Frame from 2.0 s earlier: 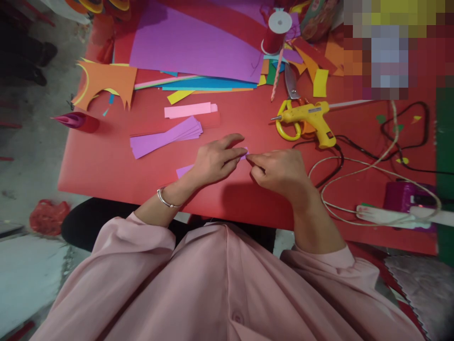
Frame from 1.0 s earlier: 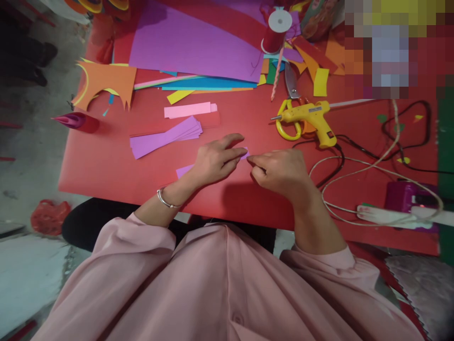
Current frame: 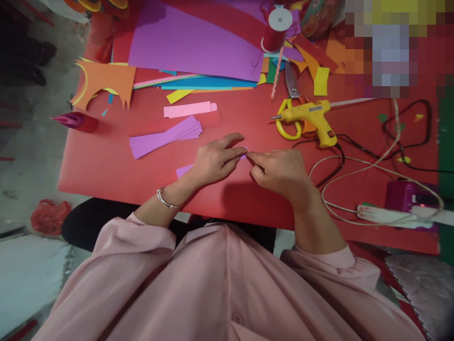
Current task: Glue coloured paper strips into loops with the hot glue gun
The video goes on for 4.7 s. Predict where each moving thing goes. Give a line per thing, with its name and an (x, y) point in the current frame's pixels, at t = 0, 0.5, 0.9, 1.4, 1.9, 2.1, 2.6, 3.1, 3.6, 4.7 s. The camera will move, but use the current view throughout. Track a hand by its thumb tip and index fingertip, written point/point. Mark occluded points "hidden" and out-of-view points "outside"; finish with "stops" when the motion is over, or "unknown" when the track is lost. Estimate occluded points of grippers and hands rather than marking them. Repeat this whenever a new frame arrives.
yellow hot glue gun: (311, 114) (311, 114) (311, 114) (311, 114) (311, 114) (311, 114) (311, 114) (311, 114) (306, 115) (285, 130)
pink paper strip: hidden hidden hidden (197, 109) (195, 107) (196, 104) (195, 109) (211, 149) (235, 160) (226, 156)
left hand: (238, 156)/(246, 151) (238, 156)/(247, 152) (209, 134)/(211, 126) (186, 113)/(187, 99) (192, 113)/(190, 102) (187, 109)/(187, 96) (198, 116)/(204, 103) (219, 153)/(216, 145) (241, 166)/(243, 153) (232, 161)/(236, 148)
right hand: (257, 163)/(250, 160) (256, 162)/(250, 160) (252, 151)/(244, 148) (209, 110)/(211, 105) (201, 112)/(205, 104) (200, 106)/(206, 105) (205, 103)/(208, 115) (306, 114)/(313, 104) (300, 127)/(314, 127) (273, 148)/(292, 138)

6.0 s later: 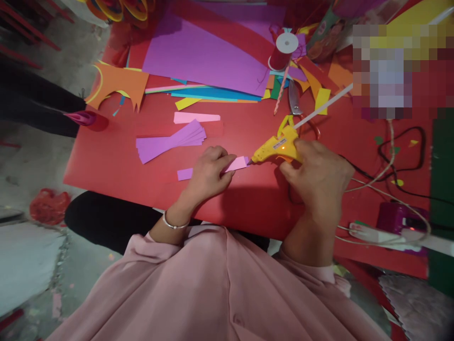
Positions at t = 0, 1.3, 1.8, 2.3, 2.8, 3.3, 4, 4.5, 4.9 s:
yellow hot glue gun: (281, 146) (281, 146) (280, 143) (282, 140) (302, 129) (305, 131) stops
left hand: (231, 169)/(237, 161) (230, 169)/(236, 159) (230, 170)/(237, 159) (231, 169)/(236, 159) (230, 170)/(236, 158) (233, 168)/(236, 156) (240, 168)/(238, 155) (243, 170)/(239, 155) (220, 178)/(212, 155)
right hand: (285, 158)/(290, 146) (288, 159)/(289, 147) (289, 157)/(290, 144) (288, 155)/(291, 143) (297, 143)/(306, 141) (272, 159)/(266, 145) (260, 162)/(250, 153) (259, 161)/(249, 153) (250, 164)/(247, 152)

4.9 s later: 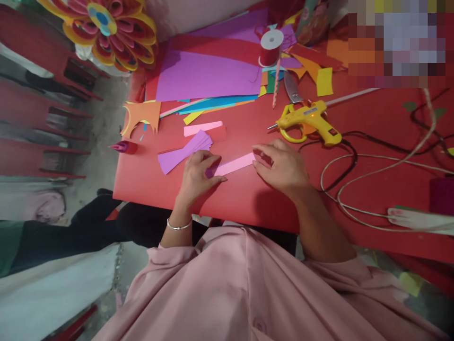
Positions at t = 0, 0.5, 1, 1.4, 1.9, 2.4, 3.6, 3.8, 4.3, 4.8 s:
left hand: (230, 177)/(220, 159) (219, 175)/(215, 165) (219, 174)/(214, 165) (219, 174)/(214, 165) (252, 168)/(252, 159) (232, 168)/(233, 161) (213, 178)/(217, 175) (215, 177)/(216, 174) stops
right hand: (257, 160)/(252, 149) (250, 166)/(248, 152) (251, 165)/(248, 151) (254, 166)/(251, 154) (263, 166)/(256, 155) (263, 168)/(252, 159) stops

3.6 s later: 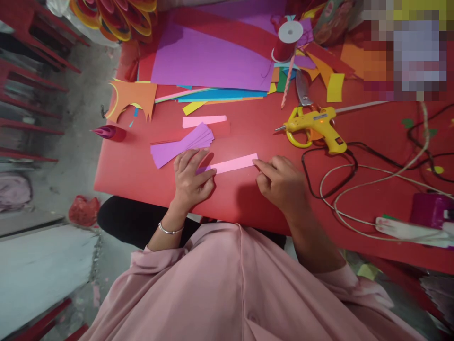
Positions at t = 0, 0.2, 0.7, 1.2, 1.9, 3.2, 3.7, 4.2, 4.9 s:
pink paper strip: (235, 164) (235, 164) (235, 164) (235, 164) (236, 164) (249, 163) (251, 160) stops
left hand: (212, 176)/(216, 173) (215, 175)/(216, 172) (214, 172)/(216, 171) (214, 172)/(215, 171) (218, 172)/(219, 170) (256, 164)/(256, 158) (253, 163)/(254, 156) (252, 162)/(254, 157) (253, 157)/(257, 158)

